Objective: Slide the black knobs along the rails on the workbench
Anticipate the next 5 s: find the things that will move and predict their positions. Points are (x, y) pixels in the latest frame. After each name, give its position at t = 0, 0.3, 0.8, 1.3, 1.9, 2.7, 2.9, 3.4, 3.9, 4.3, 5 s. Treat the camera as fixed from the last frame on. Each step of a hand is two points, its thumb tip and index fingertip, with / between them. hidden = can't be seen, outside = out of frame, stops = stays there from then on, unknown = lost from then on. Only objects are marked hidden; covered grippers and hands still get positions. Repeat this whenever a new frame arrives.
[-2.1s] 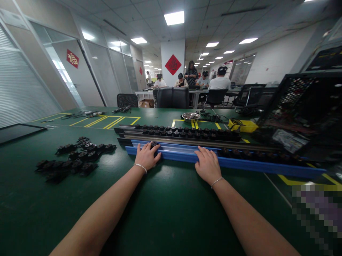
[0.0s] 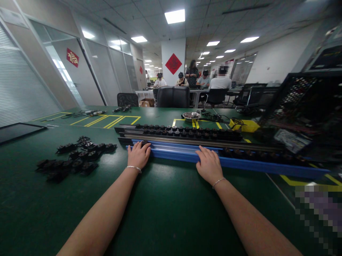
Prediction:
black knob: (145, 144) (144, 144) (141, 143) (138, 143) (134, 143) (130, 142) (130, 142) (128, 142) (107, 148) (102, 155) (102, 157)
left hand: (149, 148)/(150, 144) (148, 148)/(149, 144) (146, 147)/(146, 144) (142, 146)/(143, 143) (139, 145)/(139, 142) (133, 144)/(136, 141) (133, 143)/(136, 141) (130, 143)/(132, 140) (112, 145)/(114, 145) (111, 152)/(108, 154) (156, 155)/(156, 145)

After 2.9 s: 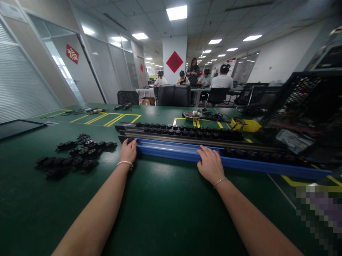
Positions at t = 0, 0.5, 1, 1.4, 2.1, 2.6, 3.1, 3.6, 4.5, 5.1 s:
black knob: (130, 141) (128, 140) (107, 146) (102, 153) stops
black knob: (228, 151) (228, 151) (228, 151) (228, 151) hidden hidden (214, 150) (211, 150) (206, 150) (204, 149)
left hand: (134, 142)/(136, 139) (131, 141)/(133, 139) (112, 144)/(114, 143) (111, 151)/(108, 152) (157, 154)/(157, 144) stops

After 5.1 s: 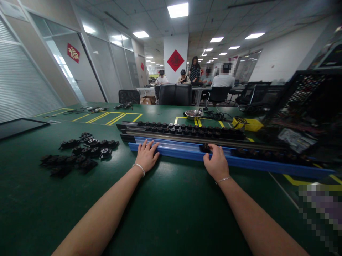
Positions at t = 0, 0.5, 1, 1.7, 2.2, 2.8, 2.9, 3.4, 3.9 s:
black knob: (206, 148) (205, 148) (201, 147) (195, 147) (191, 146) (190, 146) (189, 145) (186, 145) (181, 145)
right hand: (207, 154)/(208, 146) (207, 154)/(208, 148) (205, 155)/(206, 147) (202, 158)/(199, 147) (199, 161)/(193, 152) (199, 161)/(192, 150) (200, 160)/(194, 149) stops

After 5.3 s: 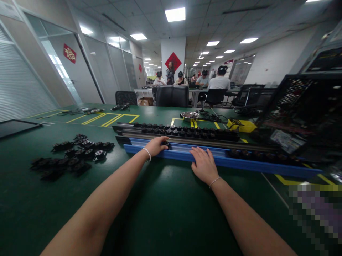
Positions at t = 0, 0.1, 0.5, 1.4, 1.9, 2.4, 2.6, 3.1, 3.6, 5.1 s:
black knob: (167, 146) (166, 146) (163, 145) (156, 144) (152, 143) (149, 143) (148, 143) (144, 142) (141, 141) (132, 140)
left hand: (166, 148)/(169, 139) (165, 148)/(168, 139) (162, 147)/(164, 139) (155, 146)/(158, 140) (152, 146)/(154, 140) (150, 145)/(152, 140) (148, 145)/(150, 140) (145, 145)/(147, 139) (142, 144)/(144, 139) (133, 143)/(135, 138)

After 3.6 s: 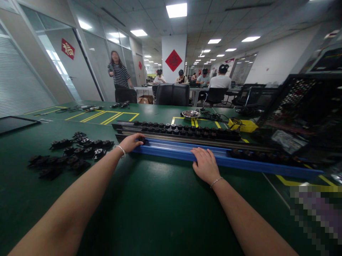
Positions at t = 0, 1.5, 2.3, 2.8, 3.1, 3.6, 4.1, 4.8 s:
black knob: (141, 140) (132, 139) (127, 138) (120, 136) (108, 142) (94, 146) (97, 147) (97, 147)
left hand: (142, 143)/(144, 137) (133, 141)/(136, 136) (127, 141)/(130, 136) (119, 139)/(122, 135) (107, 141)/(108, 137) (95, 147)/(93, 143) (128, 141)/(127, 134) (165, 154)/(165, 146)
right hand: (196, 161)/(191, 152) (196, 161)/(191, 152) (196, 161)/(191, 152) (196, 161)/(191, 152) (195, 161)/(190, 152) (195, 161)/(191, 152) (210, 151)/(212, 142) (222, 153)/(227, 145)

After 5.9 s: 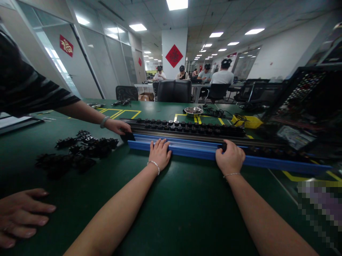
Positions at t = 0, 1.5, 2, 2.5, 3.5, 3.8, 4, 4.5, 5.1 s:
black knob: (224, 146) (213, 148) (213, 148) (208, 148) (198, 146) (198, 146) (198, 147) (196, 146) (190, 146)
left hand: (170, 151)/(170, 143) (171, 152)/(170, 151) (172, 152)/(170, 151) (172, 152)/(170, 151) (198, 151)/(194, 142) (201, 150)/(199, 142) (201, 149)/(198, 143) (199, 148)/(197, 143) (192, 148)/(191, 142)
right hand: (221, 149)/(223, 140) (213, 150)/(212, 143) (210, 148)/(215, 145) (208, 151)/(210, 145) (205, 154)/(202, 146) (205, 154)/(201, 147) (204, 154)/(201, 147) (202, 154)/(201, 152) (202, 154)/(202, 153)

